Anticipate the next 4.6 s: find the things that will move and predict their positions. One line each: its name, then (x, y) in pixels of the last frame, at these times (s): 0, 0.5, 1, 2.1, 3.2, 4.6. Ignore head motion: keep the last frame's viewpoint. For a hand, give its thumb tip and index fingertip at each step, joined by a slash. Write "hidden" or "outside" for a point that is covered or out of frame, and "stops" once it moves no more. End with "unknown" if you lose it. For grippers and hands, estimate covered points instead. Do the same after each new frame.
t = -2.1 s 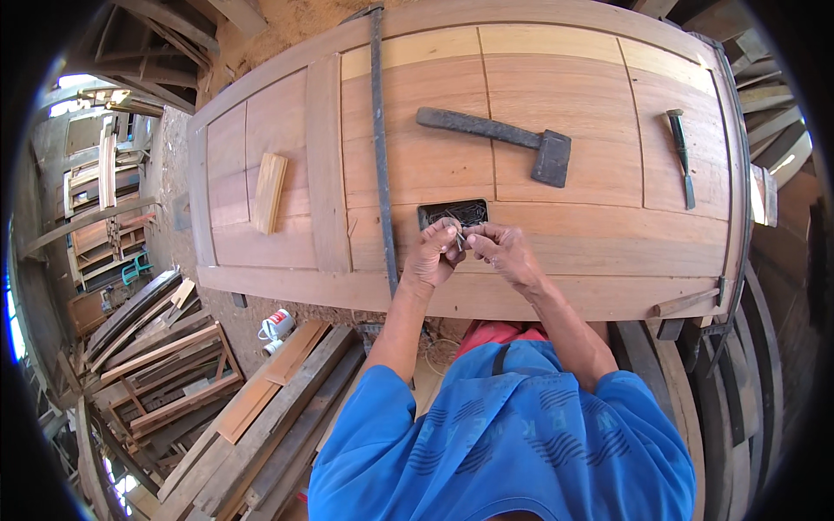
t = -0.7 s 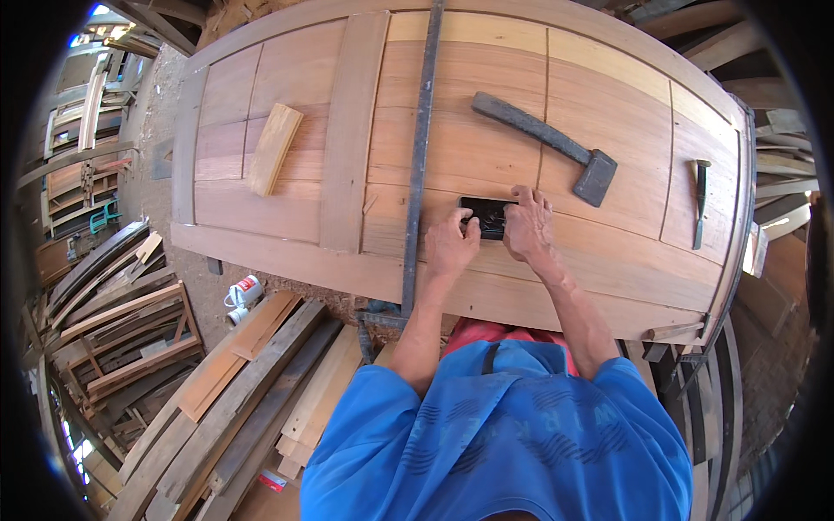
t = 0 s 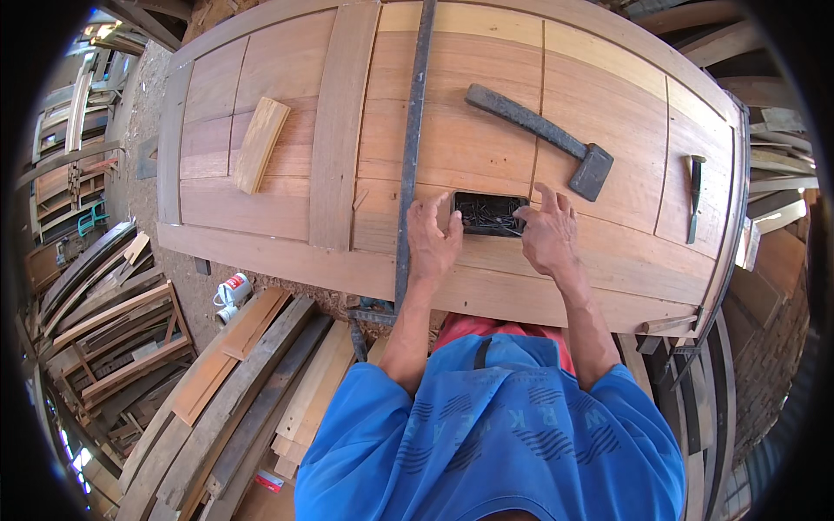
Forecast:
left hand: (453, 211)/(443, 192) (454, 214)/(447, 193) (457, 214)/(446, 196) (459, 211)/(460, 201) (464, 219)/(462, 203) (472, 226)/(461, 199)
right hand: (528, 228)/(523, 218) (496, 216)/(499, 207) (515, 222)/(516, 220) (530, 202)/(537, 196) (527, 220)/(521, 209) (496, 218)/(489, 206)

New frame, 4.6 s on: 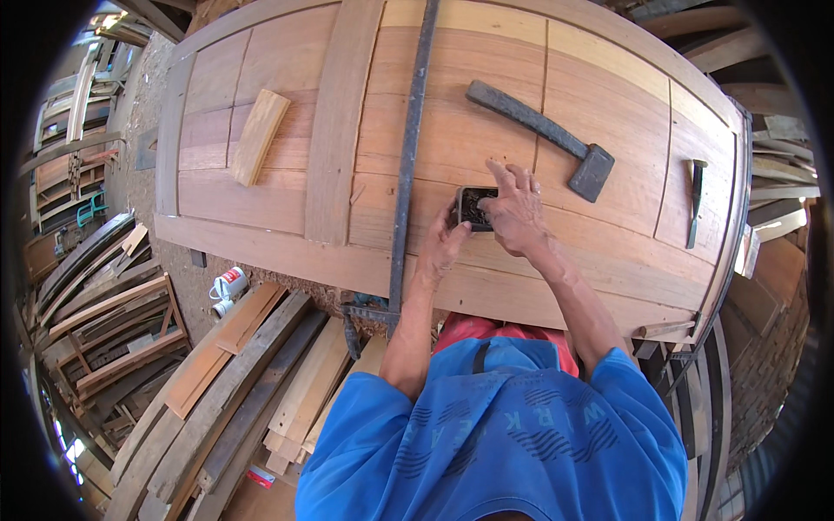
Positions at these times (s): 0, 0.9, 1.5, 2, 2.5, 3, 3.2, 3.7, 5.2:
thin metal nail: hidden hidden (503, 209) (516, 207) (443, 214) (435, 219) (459, 215) (479, 210) (590, 214)
left hand: (468, 224)/(458, 197) (466, 223)/(461, 200) (472, 225)/(455, 199) (461, 212)/(450, 193) (451, 217)/(442, 203) (447, 216)/(438, 206) (464, 216)/(458, 205) (484, 206)/(484, 209) (590, 217)/(597, 212)
right hand: (493, 216)/(486, 204) (490, 213)/(482, 208) (508, 203)/(507, 202) (511, 206)/(510, 199) (489, 209)/(485, 208) (502, 215)/(501, 211) (508, 214)/(507, 210) (507, 216)/(507, 212) (649, 268)/(654, 260)

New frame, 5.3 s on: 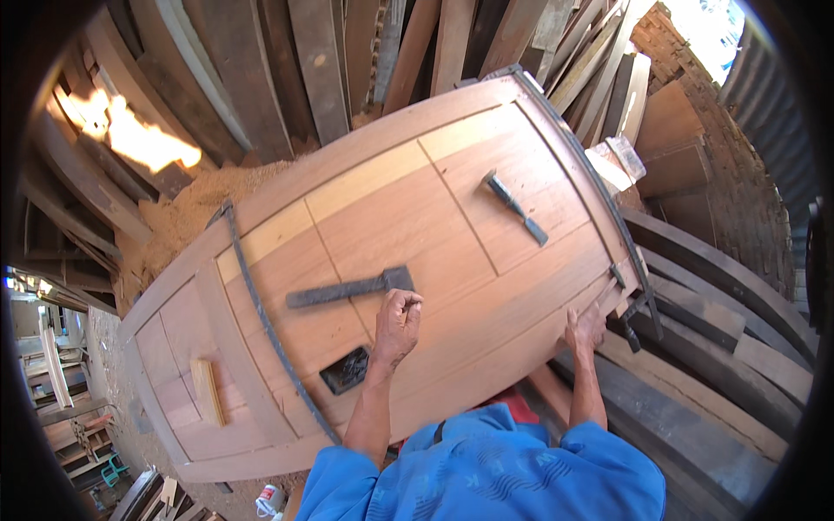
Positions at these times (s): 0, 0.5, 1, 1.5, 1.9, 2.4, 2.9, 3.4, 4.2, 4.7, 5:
small wooden-handled hammer: (603, 294) (595, 235) (580, 147) (560, 142) (554, 139) (531, 127) (524, 116) (529, 107) stops
thin metal nail: (414, 303) (459, 170) (475, 103) (478, 108) (479, 107) (482, 109) (486, 109) (488, 113) hidden hidden hidden
left hand: (419, 303)/(420, 298) (460, 171)/(457, 170) (479, 104)/(476, 105) (483, 108)/(481, 108) (485, 107)/(482, 106) (486, 107)/(482, 106) (487, 110)/(484, 108) (486, 118)/(483, 108) (480, 119)/(474, 99) stops
right hand: (570, 312)/(593, 305) (577, 263)/(580, 261) (571, 178)/(569, 179) (556, 172)/(554, 170) (552, 168)/(552, 167) (539, 165)/(544, 137) (533, 147)/(532, 121) (537, 141)/(535, 116) (536, 143)/(537, 121) (534, 142)/(534, 115) (531, 140)/(529, 118)

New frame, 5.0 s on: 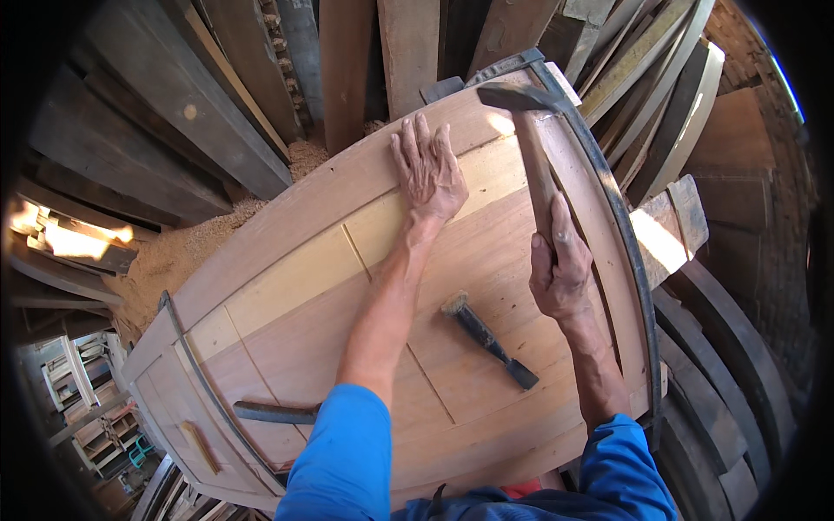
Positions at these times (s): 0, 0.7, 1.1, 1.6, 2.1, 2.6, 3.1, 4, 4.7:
small rectangular tin of nails: hidden (296, 483) (296, 483) (296, 483) (307, 476) (316, 472) (327, 466) stops
small wooden-handled hammer: (537, 176) (546, 266) (475, 388) (470, 383) (437, 416) (437, 416) (437, 416) (451, 393) (352, 320)
thin metal nail: hidden hidden hidden hidden hidden hidden hidden (308, 395) (284, 286)
left hand: (451, 163)/(442, 127) (440, 217)/(415, 184) (414, 225)/(374, 202) (269, 403)/(254, 385) (307, 466)/(301, 453) (319, 470)/(318, 455) (310, 471)/(302, 461) (312, 396)/(310, 393) (286, 287)/(280, 283)
right hand: (532, 232)/(534, 188) (544, 305)/(550, 267) (480, 421)/(485, 411) (469, 406)/(485, 400) (336, 476)/(333, 468) (333, 464)/(334, 456) (320, 469)/(322, 461) (447, 418)/(466, 398) (389, 362)/(379, 326)

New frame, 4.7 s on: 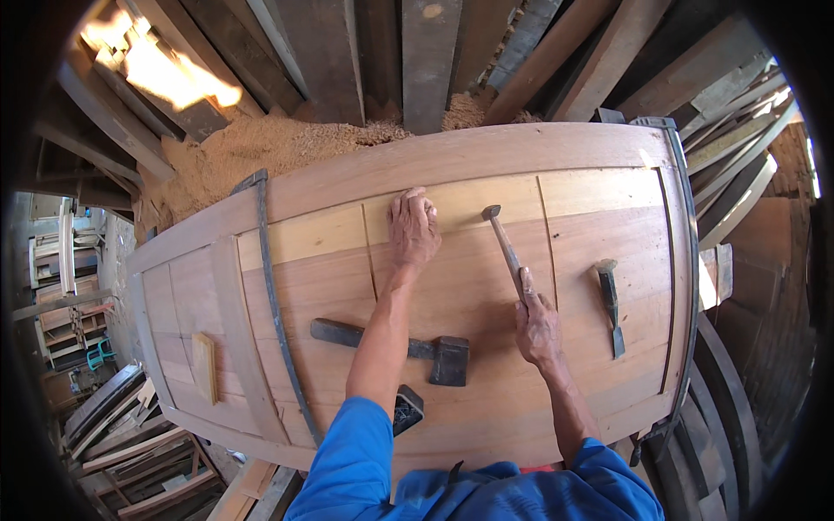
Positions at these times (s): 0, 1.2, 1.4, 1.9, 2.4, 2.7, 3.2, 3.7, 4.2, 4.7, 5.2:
small wooden-handled hammer: (509, 257) (523, 244) (522, 242) (492, 220) (477, 218) (481, 213) (505, 214) (486, 213) (481, 215) (511, 240) (514, 319)
thin metal nail: (430, 208) (437, 177) (436, 177) (441, 183) (441, 186) (443, 184) hidden hidden hidden hidden hidden
left hand: (431, 210)/(428, 203) (443, 175)/(440, 177) (443, 176)/(440, 178) (445, 177)/(441, 180) (443, 184)/(440, 177) (444, 184)/(442, 175) (430, 189)/(413, 164) (434, 190)/(413, 162) (433, 186)/(412, 158) (431, 181)/(413, 155) (342, 359)/(334, 347)
right hand: (523, 306)/(531, 269) (521, 301)/(539, 265) (520, 299)/(538, 262) (506, 272)/(513, 231) (502, 266)/(501, 227) (503, 264)/(504, 227) (505, 257)/(515, 217) (503, 259)/(508, 219) (505, 256)/(508, 217) (513, 278)/(520, 251) (462, 395)/(465, 387)

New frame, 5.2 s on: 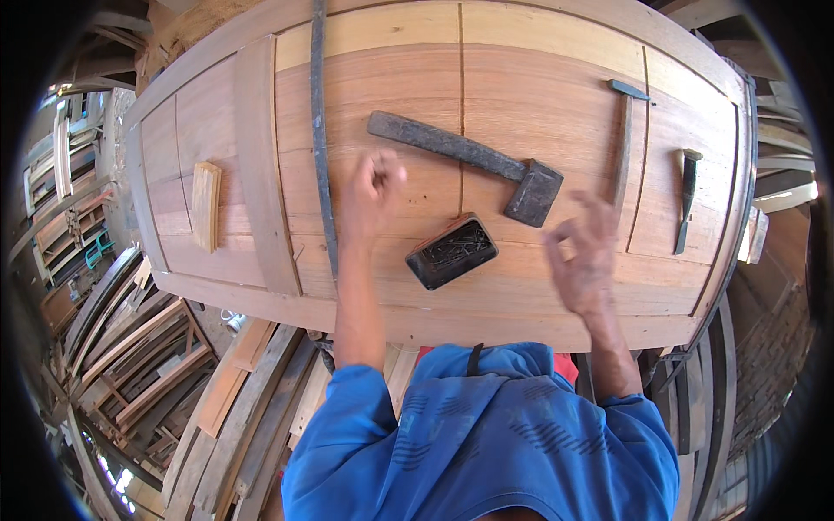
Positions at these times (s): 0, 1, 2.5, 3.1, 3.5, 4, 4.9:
small rectangular tin of nails: (452, 251) (479, 245) (460, 252) stops
small wooden-handled hammer: (623, 156) (623, 156) (623, 156) (620, 123) (419, 73) (425, 44) (410, 19)
thin metal nail: hidden hidden (429, 186) (321, 186) (343, 126) (317, 25) (344, 13)
left hand: (405, 169)/(395, 155) (453, 236)/(451, 227) (430, 189)/(431, 179) (317, 180)/(317, 177) (343, 123)/(339, 123) (320, 23)/(317, 23) (347, 11)/(346, 9)
right hand: (558, 232)/(560, 224) (483, 242)/(485, 230) (628, 197)/(653, 192) (600, 167)/(617, 167) (465, 120)/(473, 79) (472, 109)/(485, 76) (456, 90)/(468, 51)

